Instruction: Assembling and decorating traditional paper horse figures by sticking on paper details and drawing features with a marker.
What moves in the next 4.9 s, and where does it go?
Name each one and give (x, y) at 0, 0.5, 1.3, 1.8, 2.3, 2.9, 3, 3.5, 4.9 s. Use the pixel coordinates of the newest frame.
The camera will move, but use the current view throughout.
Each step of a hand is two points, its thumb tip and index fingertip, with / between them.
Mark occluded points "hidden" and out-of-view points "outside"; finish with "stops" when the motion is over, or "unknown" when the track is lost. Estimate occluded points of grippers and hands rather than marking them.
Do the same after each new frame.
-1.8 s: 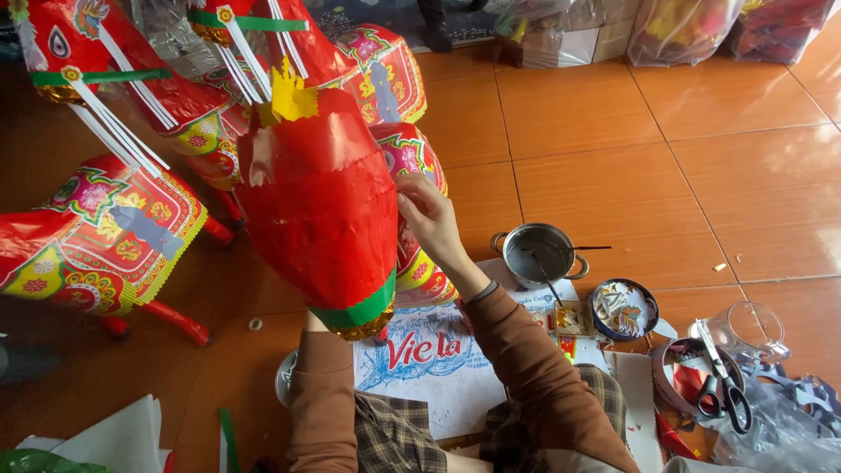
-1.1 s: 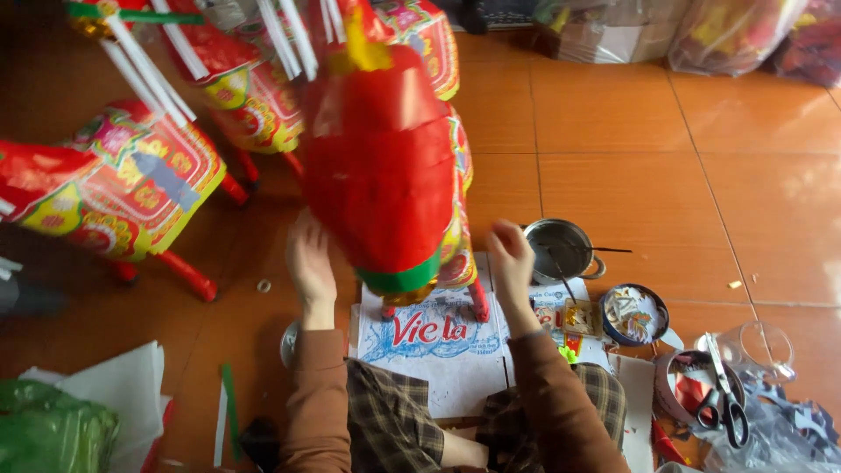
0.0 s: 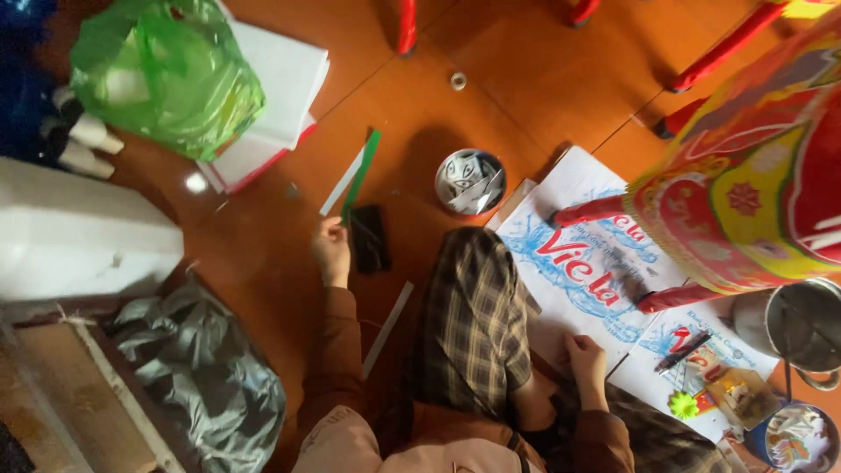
white fringed paper tassel: (386, 328) (438, 309) (615, 242) (656, 376) (623, 326) (631, 327) (631, 325) (708, 391) hidden
white fringed paper tassel: hidden hidden hidden (712, 394) (732, 359) (798, 346) (821, 360) (747, 400) outside
left hand: (346, 227)/(344, 221) (404, 265)/(391, 266) (592, 297)/(596, 289) (595, 314)/(601, 311) (589, 288)/(594, 283) (599, 294)/(605, 287) (606, 297)/(614, 283) (688, 369)/(695, 350) outside
right hand: (561, 335)/(563, 339) (554, 331)/(558, 333) (619, 343)/(622, 334) (744, 390)/(752, 396) (803, 314)/(798, 311) (823, 328)/(810, 325) outside/(832, 338) (751, 395)/(749, 390) outside

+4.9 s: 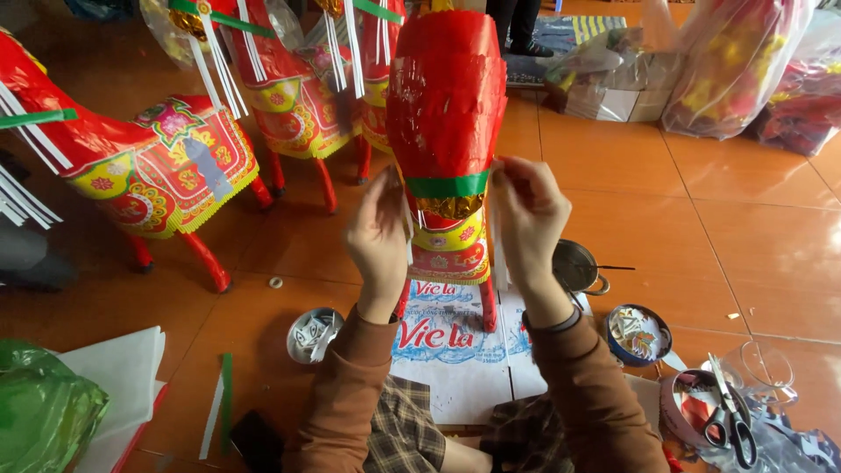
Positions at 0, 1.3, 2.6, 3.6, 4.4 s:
white fringed paper tassel: (407, 213) (423, 213) (434, 225) (437, 221) (404, 279)
white fringed paper tassel: (497, 223) (472, 238) (492, 215) (480, 223) (461, 221)
left hand: (396, 193)/(389, 171) (401, 211)/(395, 170) (400, 214)/(395, 171) (399, 205)/(394, 168) (401, 319)/(399, 312)
right hand: (495, 171)/(499, 159) (486, 169)/(487, 157) (504, 193)/(489, 172) (504, 187)/(487, 171) (524, 326)/(523, 320)

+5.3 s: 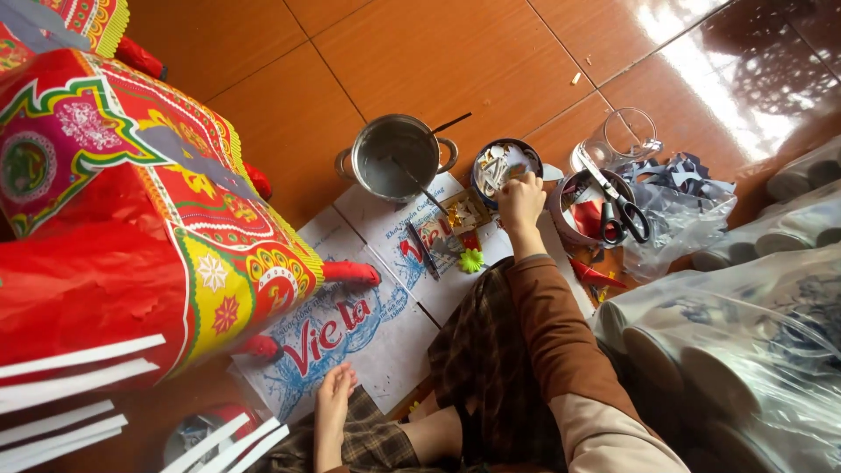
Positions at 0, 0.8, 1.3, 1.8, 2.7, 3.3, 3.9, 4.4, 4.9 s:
small yellow paper flower: hidden hidden (377, 333) hidden hidden (344, 335) (337, 347) (84, 407) outside
small yellow paper flower: hidden (508, 181) (379, 332) (370, 183) (362, 200) (333, 382) (338, 405) (271, 402) outside
left hand: (345, 369)/(351, 364) (347, 368)/(351, 361) (377, 343)/(372, 335) (372, 353)/(370, 351) (359, 361)/(358, 352) (334, 408)/(326, 388) (317, 453)/(305, 432) outside unknown
right hand: (500, 190)/(506, 184) (509, 178)/(511, 176) (372, 335)/(377, 336) (367, 181)/(365, 176) (352, 207)/(356, 207) (338, 416)/(324, 418) (335, 445)/(334, 448) outside outside

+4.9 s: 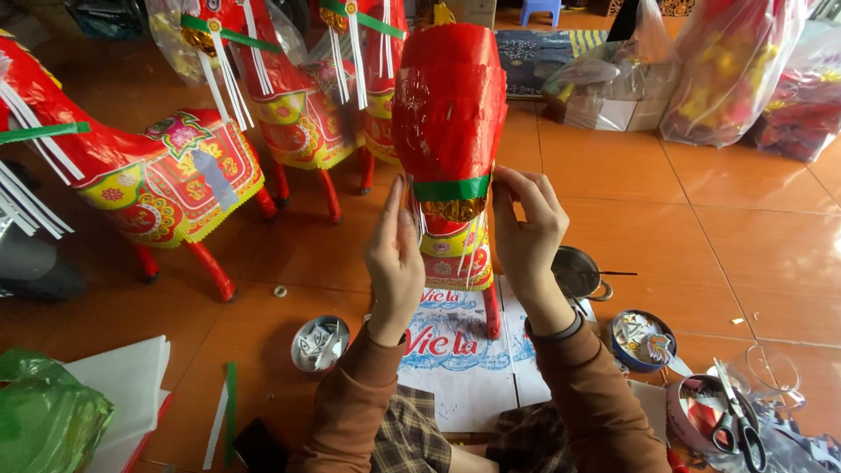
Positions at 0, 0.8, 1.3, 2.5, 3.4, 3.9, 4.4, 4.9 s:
small yellow paper flower: (406, 181) hidden hidden (423, 199) stops
small yellow paper flower: (494, 175) (491, 176) (474, 173) hidden hidden hidden hidden hidden
black and white paper eye: hidden hidden hidden hidden hidden (431, 379) (481, 379) (481, 388)
left hand: (405, 212)/(395, 177) (429, 212)/(417, 171) (392, 234)/(375, 226) (298, 358)/(290, 351) (306, 358)/(297, 358) (420, 377)/(418, 384) (310, 352)/(312, 351) (314, 345)/(316, 348)
right hand: (499, 180)/(499, 168) (499, 174)/(499, 159) (506, 290)/(506, 285) (610, 357)/(610, 354) (614, 372)/(611, 375) (447, 391)/(441, 368) (480, 380)/(479, 379) (481, 387)/(478, 383)

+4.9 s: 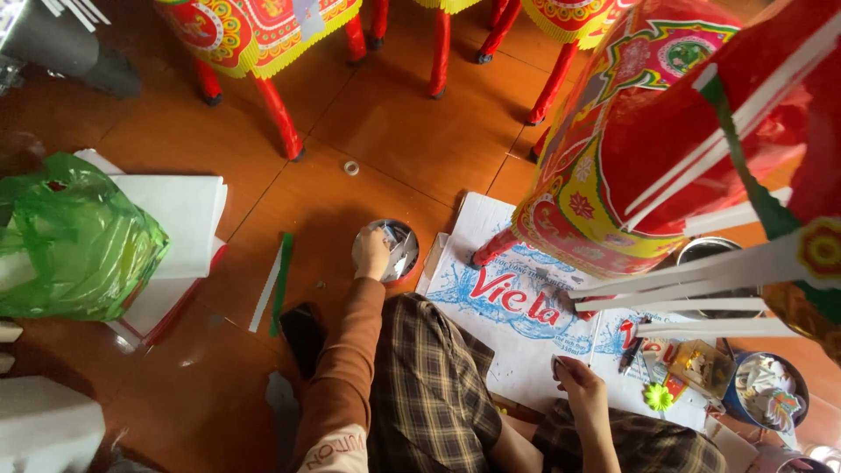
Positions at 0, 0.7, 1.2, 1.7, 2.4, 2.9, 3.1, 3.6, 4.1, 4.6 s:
black and white paper eye: (557, 367) (578, 369) (632, 366) (586, 366) (589, 370) (603, 378) (600, 375) (604, 360) (592, 368) (653, 405)
black and white paper eye: hidden hidden hidden hidden hidden hidden hidden hidden (354, 238) (394, 264)
left hand: (380, 240)/(381, 243) (425, 240)/(422, 222) (393, 249)/(381, 239) (385, 247)/(377, 237) (389, 237)/(387, 230) (359, 256)/(363, 257) (350, 248)/(353, 248) (353, 259)/(351, 258) (348, 235)/(355, 234) (537, 327)/(532, 314)
right hand: (559, 367)/(554, 359) (579, 365)/(577, 366) (633, 367)/(632, 366) (587, 366)/(583, 360) (589, 364)/(586, 361) (603, 374)/(599, 370) (601, 371)/(596, 366) (604, 359)/(600, 356) (596, 367)/(592, 359) (660, 464)/(650, 465)

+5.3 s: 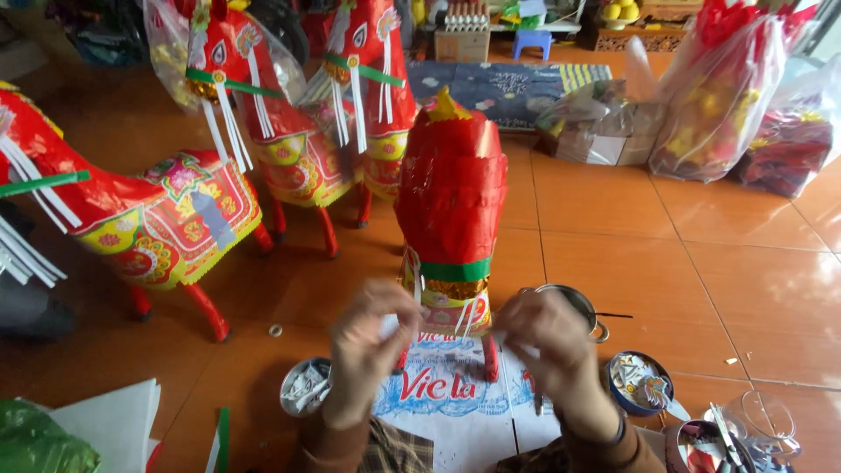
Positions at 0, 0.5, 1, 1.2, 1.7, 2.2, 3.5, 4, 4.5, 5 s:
black and white paper eye: (497, 334) (518, 199) (500, 204) (496, 205) (496, 200) (496, 201) (501, 198) (501, 198) hidden hidden
black and white paper eye: (390, 325) (403, 216) (406, 205) (408, 205) (405, 204) (404, 205) (402, 205) hidden hidden hidden
left hand: (418, 317)/(418, 311) (408, 213)/(398, 208) (410, 203)/(393, 204) (406, 205)/(398, 199) (398, 216)/(405, 194) (390, 215)/(404, 193) (363, 272)/(372, 257) (427, 417)/(431, 411) (436, 422)/(437, 421) (445, 417)/(447, 416)
right hand: (494, 332)/(499, 330) (523, 203)/(525, 199) (502, 206)/(517, 198) (496, 205)/(505, 198) (500, 203)/(500, 186) (502, 202)/(500, 185) (537, 269)/(533, 261) (511, 424)/(517, 432) (643, 421)/(645, 404) (644, 408)/(650, 405)

